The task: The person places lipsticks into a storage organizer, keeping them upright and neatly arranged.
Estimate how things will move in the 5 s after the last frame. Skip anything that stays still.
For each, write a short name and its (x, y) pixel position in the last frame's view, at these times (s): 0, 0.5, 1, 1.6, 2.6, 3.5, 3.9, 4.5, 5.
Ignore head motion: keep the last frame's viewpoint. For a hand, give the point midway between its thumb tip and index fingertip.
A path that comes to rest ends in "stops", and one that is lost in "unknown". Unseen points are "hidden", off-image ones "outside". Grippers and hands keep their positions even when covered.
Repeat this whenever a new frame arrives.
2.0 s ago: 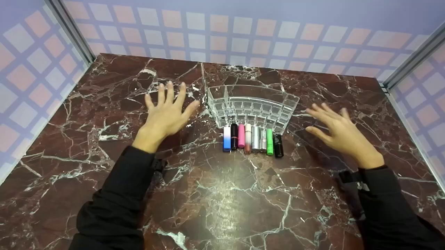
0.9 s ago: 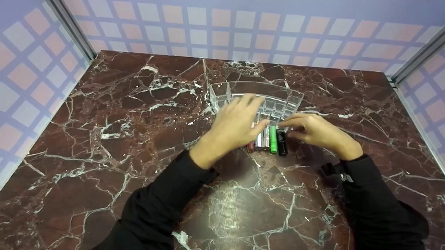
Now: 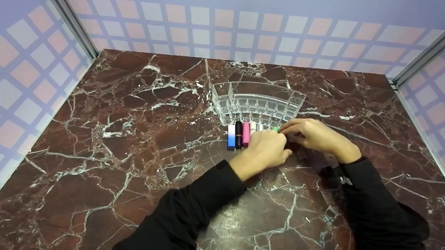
black lipstick with silver markings: (286, 144) (288, 144) (289, 144) (292, 143) (294, 134) (293, 118) (295, 113) (294, 110) (294, 108)
left hand: (282, 145) (283, 150) (283, 153) (285, 152) (286, 141) (283, 125) (286, 120) (286, 114) (288, 112)
right hand: (282, 133) (285, 136) (287, 136) (286, 140) (293, 126) (293, 102) (295, 97) stops

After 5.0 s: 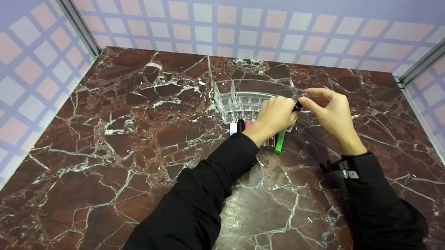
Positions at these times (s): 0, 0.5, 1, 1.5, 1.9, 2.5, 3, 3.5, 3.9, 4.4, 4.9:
left hand: (291, 110) (291, 109) (290, 107) (288, 109) (289, 109) (285, 109) (264, 96) (232, 109) (230, 121) (229, 122) (227, 125)
right hand: (300, 93) (301, 92) (299, 93) (297, 94) (297, 96) (296, 97) (300, 90) (278, 96) (252, 109) (240, 127) (235, 136)

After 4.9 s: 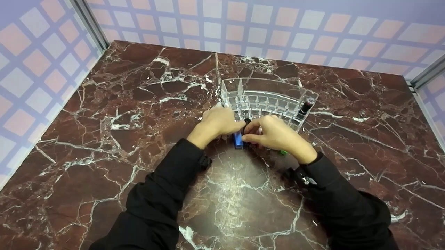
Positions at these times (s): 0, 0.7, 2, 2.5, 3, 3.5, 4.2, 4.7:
blue and pink gradient lipstick: (238, 137) (238, 137) (240, 126) (241, 117) (241, 104) (241, 91) stops
left hand: (233, 124) (233, 126) (234, 114) (234, 105) (235, 97) (240, 85) (238, 84) (236, 85)
right hand: (241, 135) (239, 137) (237, 129) (239, 121) (239, 110) (237, 98) (235, 93) (235, 94)

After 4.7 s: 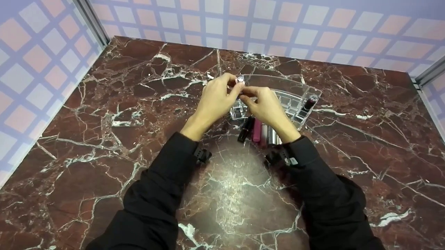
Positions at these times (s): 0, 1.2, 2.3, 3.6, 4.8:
left hand: (239, 81) (235, 85) (236, 80) (284, 93) (292, 140)
right hand: (237, 90) (238, 93) (246, 96) (285, 114) (292, 125)

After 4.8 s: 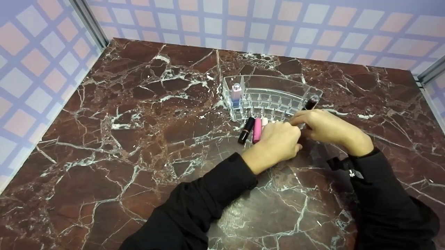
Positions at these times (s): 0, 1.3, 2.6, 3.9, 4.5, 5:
green lipstick: hidden hidden (296, 126) (295, 119) (299, 110) (302, 105)
left hand: (293, 141) (290, 148) (289, 136) (286, 128) (288, 118) (292, 111)
right hand: (293, 126) (293, 137) (294, 114) (292, 104) (298, 98) (302, 92)

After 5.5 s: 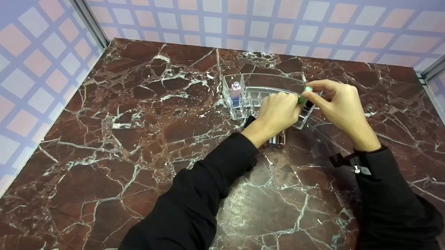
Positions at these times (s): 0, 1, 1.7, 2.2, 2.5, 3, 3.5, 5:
left hand: (294, 105) (289, 103) (291, 102) (291, 103) (291, 104) (293, 101) (293, 102) (272, 101)

